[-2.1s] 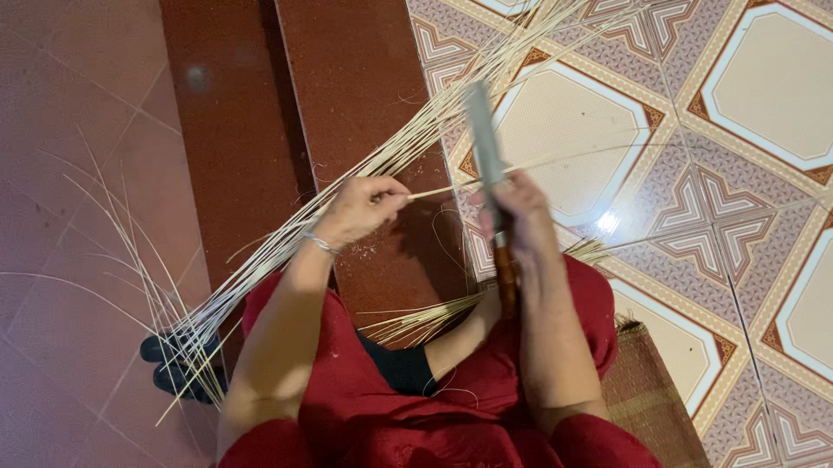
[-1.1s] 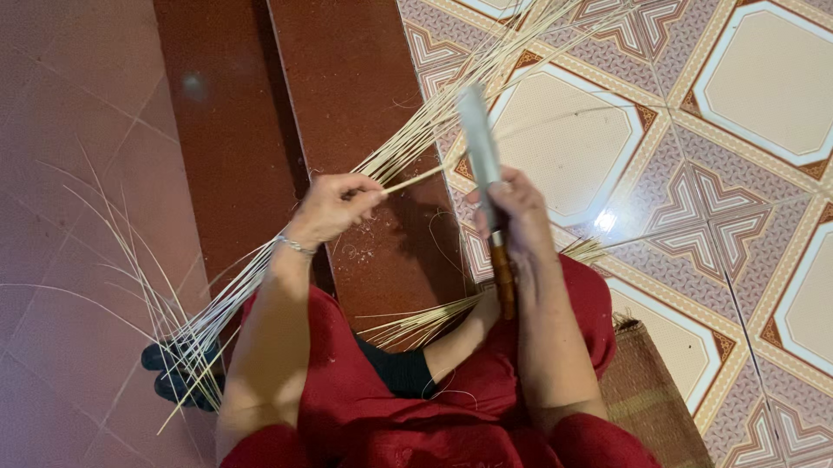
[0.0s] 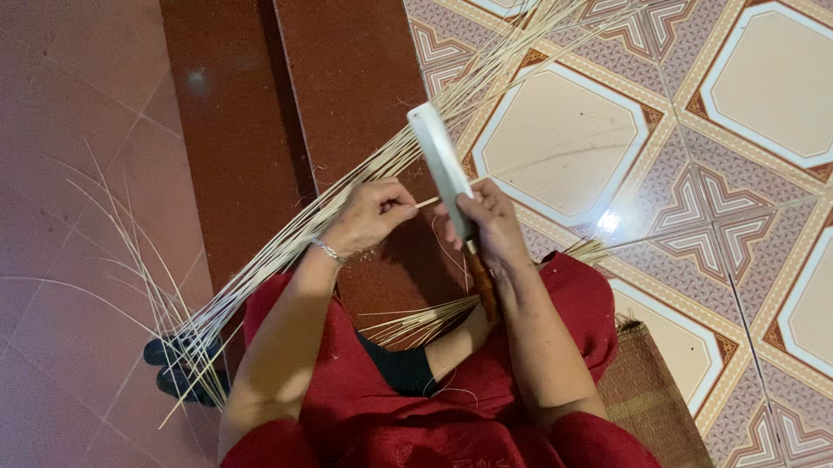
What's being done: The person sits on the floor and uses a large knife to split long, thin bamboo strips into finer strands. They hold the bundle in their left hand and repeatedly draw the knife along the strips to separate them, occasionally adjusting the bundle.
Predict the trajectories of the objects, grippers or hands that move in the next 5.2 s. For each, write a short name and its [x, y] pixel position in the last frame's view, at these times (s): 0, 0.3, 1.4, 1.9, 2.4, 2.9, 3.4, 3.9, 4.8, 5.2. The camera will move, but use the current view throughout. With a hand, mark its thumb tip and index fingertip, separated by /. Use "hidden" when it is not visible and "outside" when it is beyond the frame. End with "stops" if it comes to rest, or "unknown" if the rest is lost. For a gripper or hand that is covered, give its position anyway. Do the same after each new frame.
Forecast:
large knife with wooden handle: [457, 205] [475, 199] [482, 192] [446, 209] [466, 201] [455, 209] [481, 193] [458, 206] [496, 198] [464, 204]
single thin bamboo strip: [432, 200] [434, 197] [427, 194] [425, 207] [421, 204] [422, 206] [412, 208] [419, 207] [401, 208] [426, 207]
left hand: [414, 212]/[411, 213] [387, 216]/[383, 218] [373, 212]/[373, 211] [418, 210]/[415, 211] [410, 209]/[414, 209] [418, 211]/[418, 211] [403, 217]/[401, 216] [412, 212]/[412, 212] [385, 219]/[388, 215] [420, 217]/[418, 216]
right hand: [462, 193]/[463, 191] [480, 186]/[481, 182] [486, 182]/[488, 178] [450, 201]/[452, 193] [469, 192]/[471, 181] [459, 199]/[460, 188] [486, 183]/[487, 176] [462, 198]/[465, 189] [501, 182]/[501, 175] [470, 196]/[472, 186]

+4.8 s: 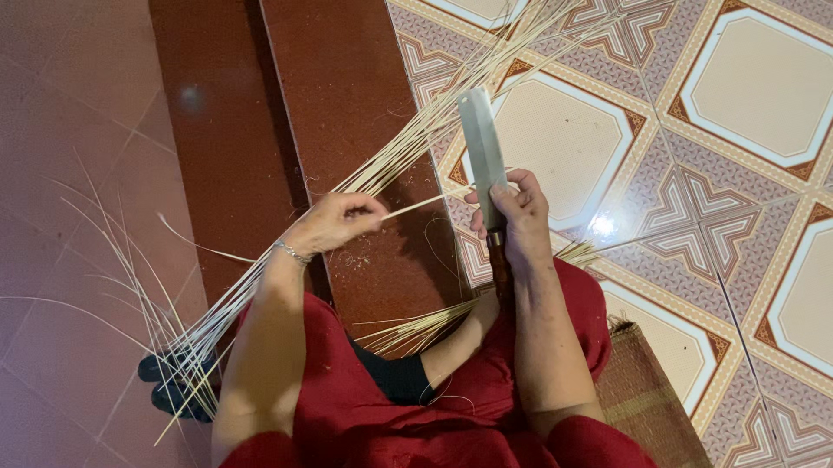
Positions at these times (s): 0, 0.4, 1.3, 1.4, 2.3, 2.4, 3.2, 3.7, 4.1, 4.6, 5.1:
large knife with wooden handle: [491, 200] [459, 207] [477, 202] [482, 199] [535, 179] [564, 173] [459, 203] [489, 196] [508, 189] [527, 184] [566, 183]
single thin bamboo strip: [397, 212] [422, 210] [409, 210] [405, 210] [382, 188] [376, 183] [416, 200] [409, 200] [399, 195] [373, 185] [341, 165]
left hand: [381, 224]/[384, 219] [416, 220]/[414, 220] [400, 222]/[403, 219] [394, 221]/[396, 218] [363, 192]/[368, 207] [342, 198]/[349, 205] [408, 205]/[408, 206] [399, 205]/[399, 207] [373, 209]/[378, 208] [311, 194]/[319, 199] [263, 176]/[273, 177]
right hand: [495, 185]/[495, 177] [465, 199]/[467, 189] [481, 191]/[482, 182] [489, 190]/[491, 180] [536, 165]/[535, 152] [572, 161]/[575, 146] [462, 199]/[463, 184] [493, 187]/[494, 170] [511, 181]/[516, 166] [533, 175]/[538, 160] [580, 170]/[585, 157]

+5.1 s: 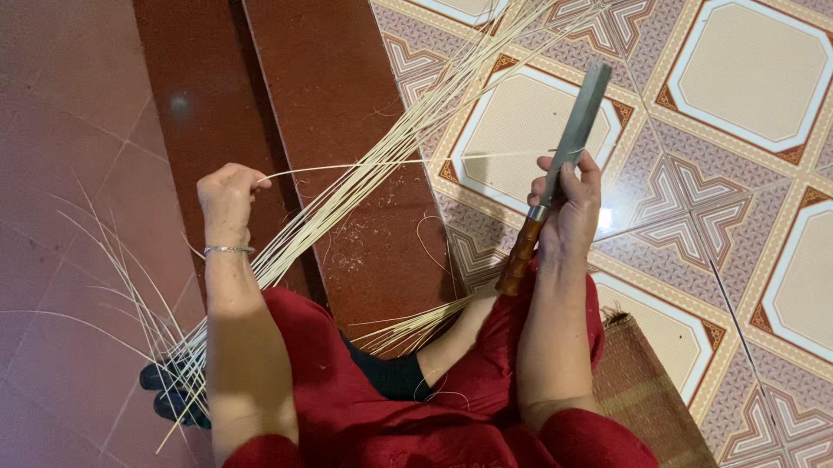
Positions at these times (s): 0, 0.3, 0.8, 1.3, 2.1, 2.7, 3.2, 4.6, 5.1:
large knife with wooden handle: [556, 177] [590, 176] [436, 206] [503, 178] [454, 199] [455, 200] [499, 184] [444, 206] [448, 204]
single thin bamboo strip: [332, 166] [260, 132] [404, 183] [399, 198] [410, 199] [405, 202] [394, 192] [406, 200] [410, 201]
left hand: [255, 180]/[264, 181] [228, 171]/[232, 169] [404, 189]/[401, 185] [374, 211]/[382, 213] [398, 211]/[400, 211] [380, 216]/[380, 215] [337, 211]/[338, 209] [395, 211]/[400, 208] [390, 215]/[398, 212]
right hand: [569, 164]/[573, 151] [602, 160]/[609, 150] [439, 201]/[434, 173] [507, 169]/[509, 139] [456, 191]/[457, 175] [459, 194]/[456, 176] [505, 175]/[498, 165] [447, 199]/[441, 179] [449, 196]/[451, 183]

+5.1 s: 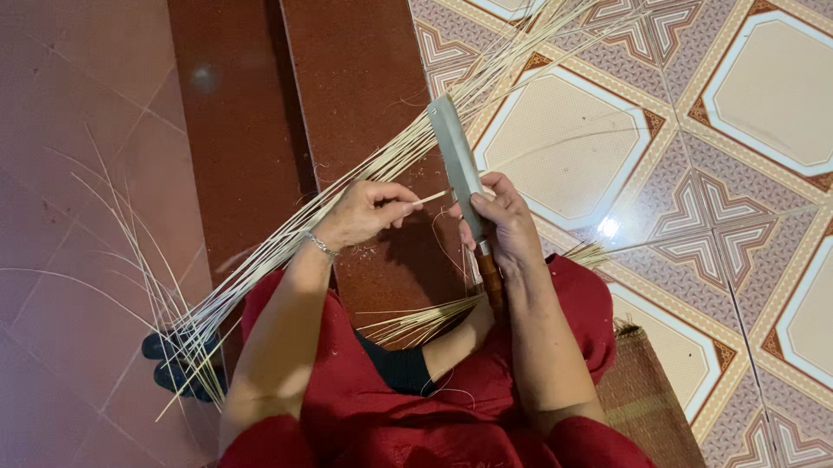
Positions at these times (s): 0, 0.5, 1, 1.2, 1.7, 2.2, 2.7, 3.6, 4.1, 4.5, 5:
large knife with wooden handle: [471, 203] [499, 188] [514, 186] [500, 188] [451, 208] [487, 194] [451, 210] [502, 189] [442, 214] [472, 201] [491, 192]
single thin bamboo strip: [433, 196] [437, 181] [458, 183] [469, 183] [495, 169] [511, 164] [507, 154] [526, 163] [521, 157] [527, 157] [530, 159]
left hand: [411, 209]/[420, 207] [379, 204]/[385, 204] [392, 202]/[397, 199] [408, 201]/[410, 197] [425, 204]/[420, 205] [410, 211]/[410, 208] [424, 203]/[421, 201] [397, 203]/[402, 201] [415, 200]/[415, 197] [414, 203]/[414, 201] [393, 204]/[395, 200]
right hand: [474, 195]/[477, 181] [501, 179]/[498, 165] [513, 175]/[513, 173] [502, 178]/[500, 170] [457, 201]/[453, 195] [491, 186]/[489, 184] [454, 202]/[451, 195] [505, 180]/[504, 172] [445, 209]/[443, 199] [478, 191]/[479, 180] [493, 182]/[498, 172]

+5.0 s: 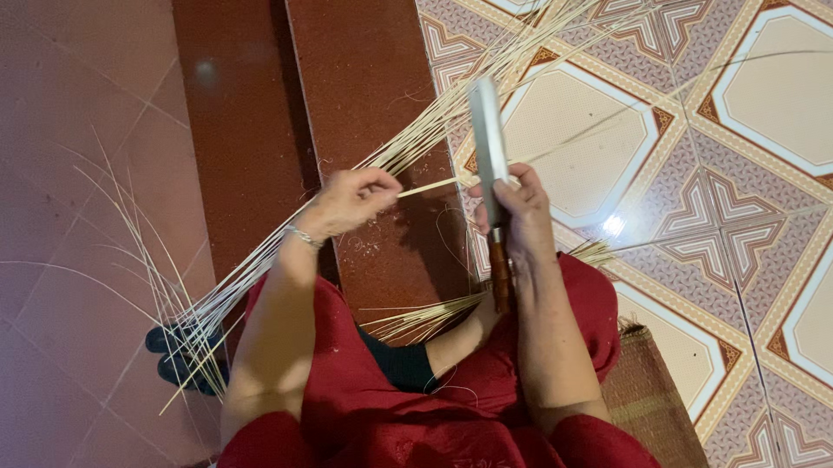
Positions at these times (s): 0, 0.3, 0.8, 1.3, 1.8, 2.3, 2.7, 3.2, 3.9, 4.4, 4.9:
large knife with wooden handle: [493, 190] [458, 204] [476, 194] [486, 191] [449, 205] [464, 199] [472, 196] [451, 204] [472, 198] [472, 199] [458, 202]
single thin bamboo strip: [534, 157] [508, 147] [446, 186] [441, 190] [430, 199] [426, 196] [424, 196] [428, 197] [412, 200] [411, 198] [430, 196]
left hand: [395, 201]/[397, 198] [425, 204]/[421, 204] [398, 211]/[401, 206] [386, 212]/[386, 213] [420, 205]/[417, 206] [401, 207]/[403, 203] [394, 212]/[393, 211] [425, 204]/[426, 204] [392, 212]/[395, 207] [397, 206]/[396, 207] [424, 205]/[424, 204]
right hand: [496, 180]/[501, 169] [461, 194]/[465, 182] [478, 185]/[483, 176] [491, 182]/[494, 173] [453, 198]/[457, 188] [467, 190]/[472, 181] [476, 185]/[481, 176] [454, 195]/[457, 185] [475, 185]/[478, 179] [476, 187]/[481, 178] [462, 193]/[467, 184]

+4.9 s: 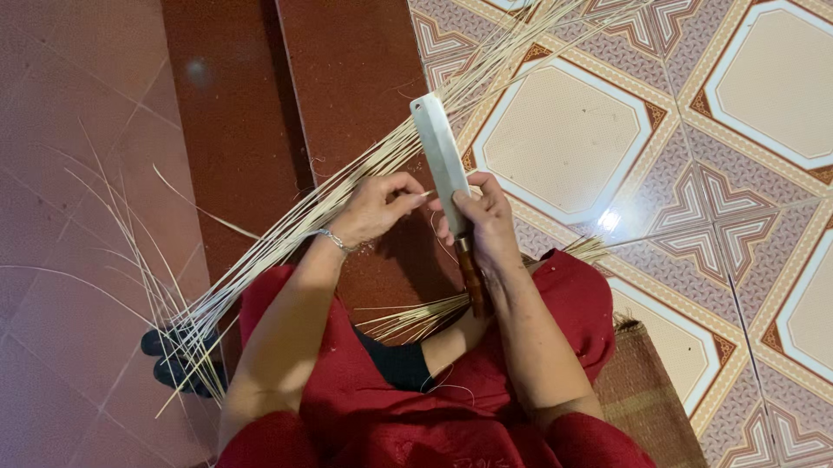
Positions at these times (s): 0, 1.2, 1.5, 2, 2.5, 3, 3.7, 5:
large knife with wooden handle: [454, 200] [495, 186] [542, 177] [494, 188] [489, 189] [484, 189] [565, 185] [507, 181]
single thin bamboo strip: [426, 194] [393, 192] [375, 185] [392, 192] [411, 195] [409, 178] [204, 202] [169, 373]
left hand: [420, 203]/[420, 202] [379, 196]/[380, 197] [366, 188]/[364, 193] [383, 199]/[383, 198] [402, 202]/[403, 199] [404, 186]/[406, 183] [188, 220]/[191, 216] [152, 375]/[131, 369]
right hand: [458, 191]/[462, 182] [502, 177]/[510, 166] [547, 164]/[552, 155] [496, 181]/[496, 157] [492, 180]/[497, 166] [487, 179]/[484, 155] [582, 153]/[575, 151] [502, 149]/[492, 152]

